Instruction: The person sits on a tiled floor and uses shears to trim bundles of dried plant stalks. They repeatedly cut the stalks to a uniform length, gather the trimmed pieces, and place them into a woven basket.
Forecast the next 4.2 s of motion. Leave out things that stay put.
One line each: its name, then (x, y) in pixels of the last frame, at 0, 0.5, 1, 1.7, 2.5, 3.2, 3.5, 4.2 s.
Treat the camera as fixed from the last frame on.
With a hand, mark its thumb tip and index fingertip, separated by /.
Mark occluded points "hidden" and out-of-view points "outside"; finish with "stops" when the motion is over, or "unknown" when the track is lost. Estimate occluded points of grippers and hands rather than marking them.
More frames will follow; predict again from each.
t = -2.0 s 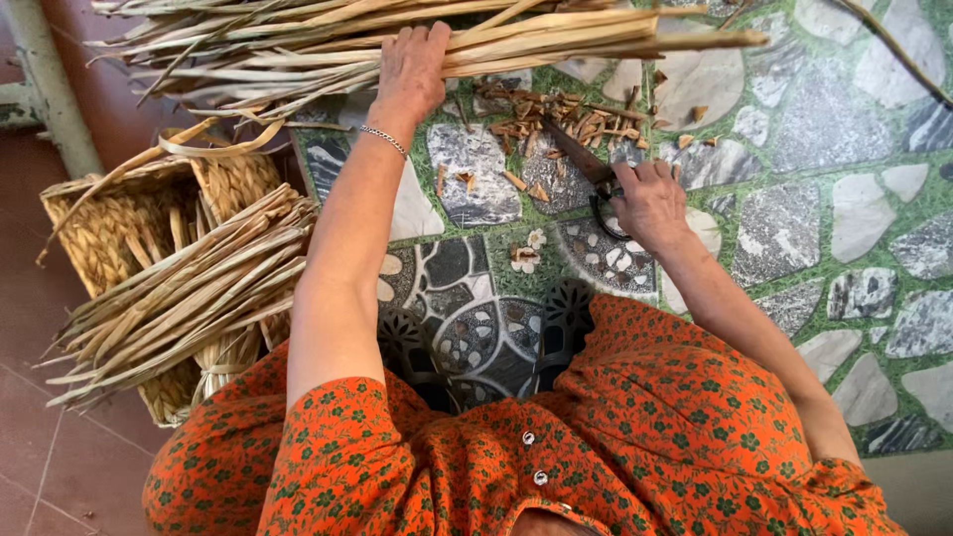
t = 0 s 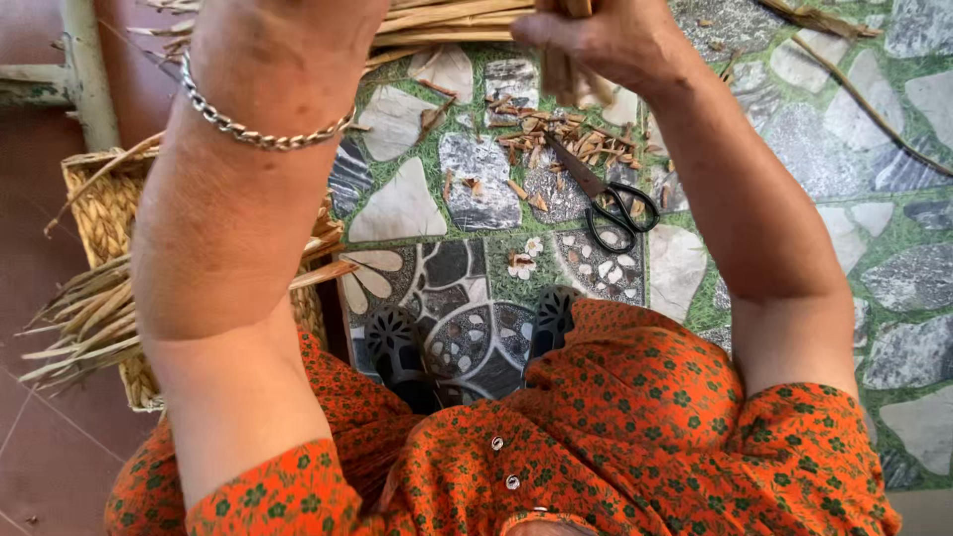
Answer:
black-handled shears: (602, 194) (602, 194) (602, 194) (602, 194) (597, 189) (608, 147) stops
bundle of dried plant stalks: (566, 45) (533, 59) (476, 18) (524, 121) (496, 145) (484, 163) (484, 161) (491, 164)
right hand: (525, 37)/(532, 30) (518, 25)/outside (576, 53)/(580, 30) (576, 109)/(573, 77) (612, 228)/(623, 196) (611, 174)/(600, 150) (598, 173)/(601, 144) (597, 175)/(594, 158)

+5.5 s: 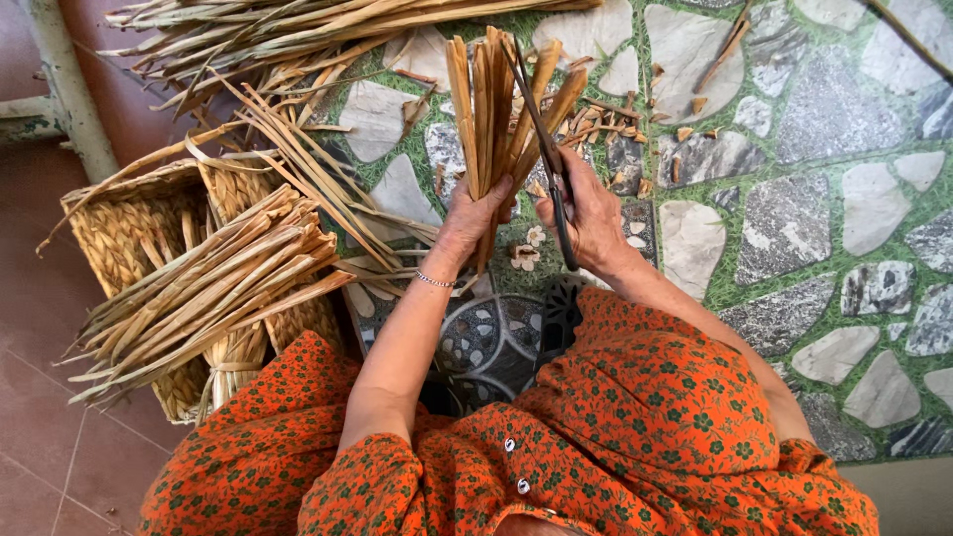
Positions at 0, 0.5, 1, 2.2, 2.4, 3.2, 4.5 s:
black-handled shears: (549, 161) (560, 168) (576, 152) (565, 165) (567, 157) (556, 171) (553, 160)
right hand: (537, 199)/(559, 147) (544, 194)/(558, 152) (570, 177)/(580, 138) (559, 187)/(563, 150) (563, 182)/(565, 149) (551, 200)/(555, 163) (543, 194)/(562, 143)

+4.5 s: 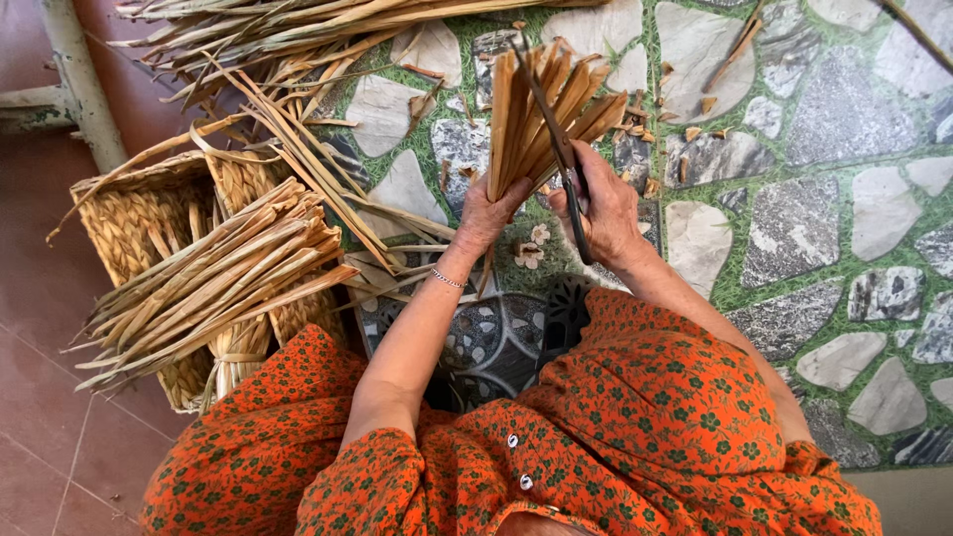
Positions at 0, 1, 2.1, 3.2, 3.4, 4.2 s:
black-handled shears: (561, 158) (578, 156) (588, 148) stops
bundle of dried plant stalks: (509, 171) (482, 165) (489, 166) (490, 165) (478, 165) (490, 165)
left hand: (526, 183)/(524, 181) (511, 182)/(503, 175) (511, 178)/(513, 182) (523, 192)/(505, 163) (505, 178)/(498, 167) (487, 162)/(520, 183)
right hand: (551, 192)/(571, 141) (568, 187)/(579, 150) (592, 177)/(583, 140) (573, 181)/(580, 146) (581, 175)/(588, 145) (573, 184)/(594, 130)

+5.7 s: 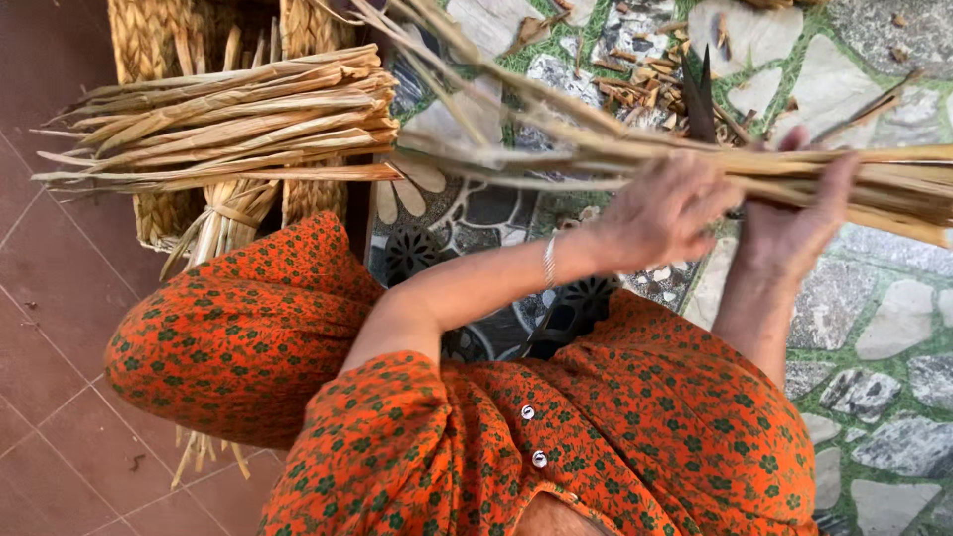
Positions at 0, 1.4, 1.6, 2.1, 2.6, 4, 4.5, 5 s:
black-handled shears: (700, 112) (700, 112) (688, 140) (690, 136) (696, 144) (742, 151) (726, 174) (747, 170)
bundle of dried plant stalks: (692, 161) (392, 60) (447, 55) (479, 74) (465, 73) (473, 87) stops
left hand: (700, 250)/(720, 194) outside (497, 24)/(489, 42) (514, 76)/(503, 87) (505, 69)/(492, 74) (507, 95)/(493, 96) (514, 87)/(497, 99) (512, 95)/(494, 102)
right hand: (853, 163)/(839, 149) (592, 264)/(566, 254) (654, 189)/(675, 171) (666, 202)/(687, 175) (660, 171)/(688, 154) (692, 186)/(695, 144) (671, 197)/(673, 168) (677, 195)/(699, 155)

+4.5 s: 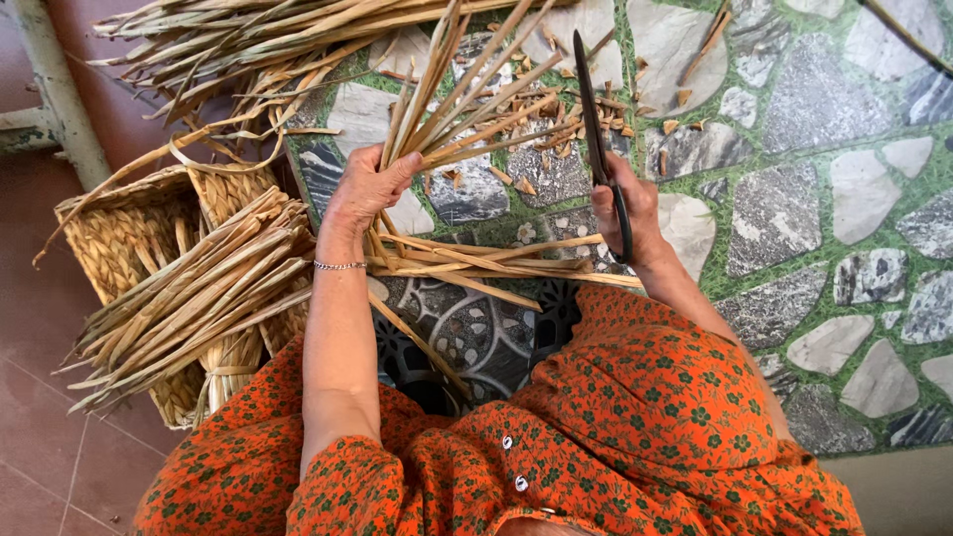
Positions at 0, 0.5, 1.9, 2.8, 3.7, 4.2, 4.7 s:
black-handled shears: (599, 158) (606, 150) (557, 164) (569, 156) (567, 155) (572, 160) (533, 188)
bundle of dried plant stalks: (390, 167) (389, 167) (405, 165) (427, 168) (437, 166) (439, 165) (450, 174)
left hand: (419, 153)/(413, 167) (420, 160)/(411, 170) (425, 144)/(432, 137) (449, 159)/(450, 148) (446, 152)/(445, 140) (447, 154)/(447, 142) (457, 156)/(457, 139)
right hand: (594, 184)/(593, 154) (593, 182)/(605, 136) (588, 192)/(559, 153) (583, 185)/(569, 149) (579, 176)/(571, 148) (578, 190)/(565, 161) (535, 219)/(544, 173)

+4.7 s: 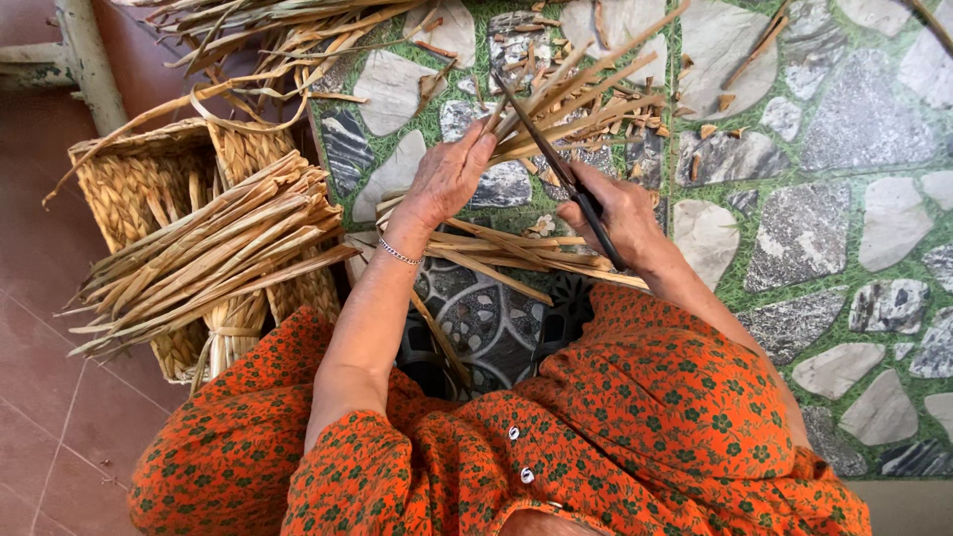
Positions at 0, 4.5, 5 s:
black-handled shears: (567, 179) (688, 30) (688, 30)
bundle of dried plant stalks: (476, 156) (375, 188) (369, 180)
left hand: (487, 138)/(486, 120) (377, 257)/(328, 201) (365, 233)/(333, 197)
right hand: (560, 211)/(573, 166) (472, 201)/(475, 179) (435, 211)/(448, 196)

